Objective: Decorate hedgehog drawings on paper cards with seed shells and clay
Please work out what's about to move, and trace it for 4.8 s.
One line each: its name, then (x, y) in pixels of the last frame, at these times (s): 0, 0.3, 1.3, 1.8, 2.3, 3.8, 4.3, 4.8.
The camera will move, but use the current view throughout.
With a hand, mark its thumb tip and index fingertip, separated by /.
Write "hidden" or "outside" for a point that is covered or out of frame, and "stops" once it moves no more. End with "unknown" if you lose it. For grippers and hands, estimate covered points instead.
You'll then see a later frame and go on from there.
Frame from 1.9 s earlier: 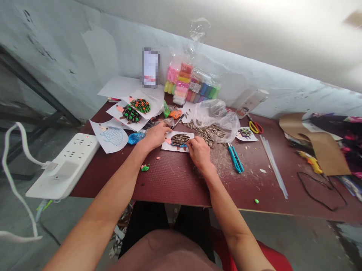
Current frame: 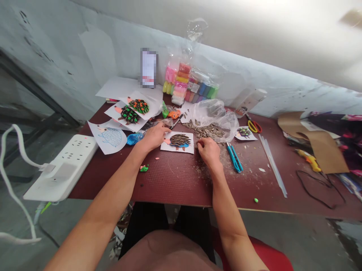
right hand: (200, 143)/(197, 143) (199, 143)/(197, 144) (192, 144)/(190, 145) (190, 143)/(188, 145) (190, 144)/(188, 145) (197, 147)/(195, 148) (198, 142)/(198, 144) (190, 144)/(189, 146)

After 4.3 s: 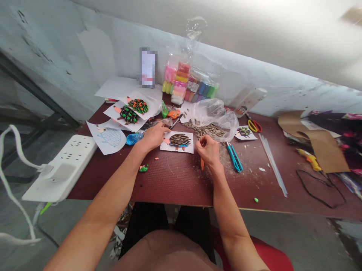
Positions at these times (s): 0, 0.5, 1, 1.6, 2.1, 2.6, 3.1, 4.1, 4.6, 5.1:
right hand: (198, 142)/(198, 144) (189, 144)/(189, 146) (188, 145)/(187, 146) (186, 145)/(184, 147) (185, 145)/(183, 148) (200, 142)/(197, 142) (205, 142)/(202, 141) (201, 141)/(199, 140) (203, 139)/(199, 140) (201, 146)/(195, 143)

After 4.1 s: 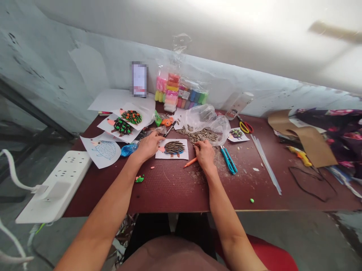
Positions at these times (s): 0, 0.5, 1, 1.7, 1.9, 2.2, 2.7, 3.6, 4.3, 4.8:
right hand: (195, 146)/(194, 145) (197, 144)/(194, 144) (195, 150)/(190, 148) (196, 145)/(193, 145) (190, 149)/(187, 149) (186, 152)/(185, 154) (185, 152)/(183, 154) (184, 151)/(182, 154) (192, 154)/(190, 154) (194, 159)/(195, 161)

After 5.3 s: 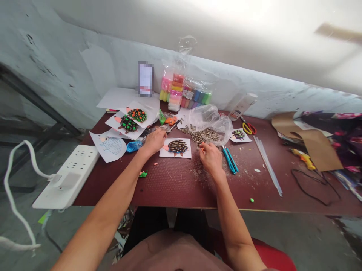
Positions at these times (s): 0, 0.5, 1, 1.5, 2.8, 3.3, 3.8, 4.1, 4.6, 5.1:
orange clay in clear wrapper: (171, 120) (171, 120) (171, 120) (171, 120) (169, 130) stops
left hand: (163, 137)/(166, 137) (166, 134)/(169, 135) (166, 136)/(169, 136) (167, 134)/(171, 136) (179, 131)/(176, 125) (182, 136)/(179, 134) (181, 136)/(178, 132) stops
right hand: (201, 148)/(199, 148) (194, 139)/(192, 141) (191, 135)/(190, 137) (179, 118)/(177, 117) (181, 135)/(180, 136) (179, 136)/(182, 137) (178, 137)/(176, 134) (178, 136)/(177, 139) stops

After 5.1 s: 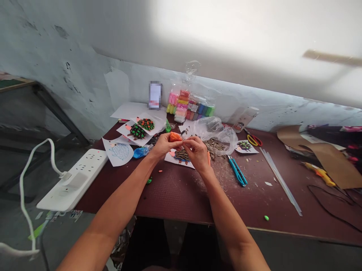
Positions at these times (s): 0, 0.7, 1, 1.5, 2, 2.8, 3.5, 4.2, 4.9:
orange clay in clear wrapper: (175, 137) (168, 132) (169, 132) (170, 133) stops
left hand: (186, 143)/(181, 139) (178, 135)/(173, 134) (180, 137)/(174, 135) (179, 138)/(175, 136) (178, 137)/(174, 135) (175, 136)/(172, 134) (176, 138)/(174, 135) stops
right hand: (184, 144)/(181, 144) (190, 140)/(189, 140) (189, 141)/(191, 148) (186, 146)/(185, 145) (188, 146)/(186, 144) (188, 149)/(185, 148) (185, 148)/(183, 149) (185, 149)/(183, 150) (187, 146)/(184, 145)

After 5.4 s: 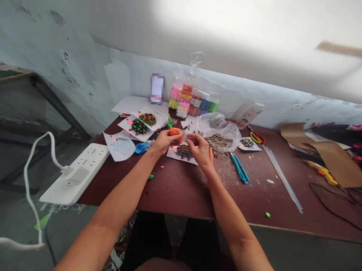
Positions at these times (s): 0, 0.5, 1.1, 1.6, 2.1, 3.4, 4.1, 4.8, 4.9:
left hand: (186, 135)/(181, 135) (187, 140)/(183, 136) (189, 139)/(183, 137) (187, 137)/(182, 135) (184, 133)/(178, 131) (181, 132)/(177, 130) stops
right hand: (187, 139)/(185, 138) (188, 139)/(188, 143) (184, 142)/(181, 142) (192, 140)/(190, 143) (191, 140)/(187, 137) (195, 136)/(197, 146) (189, 146)/(189, 147) (187, 150)/(185, 151) (186, 150)/(185, 151)

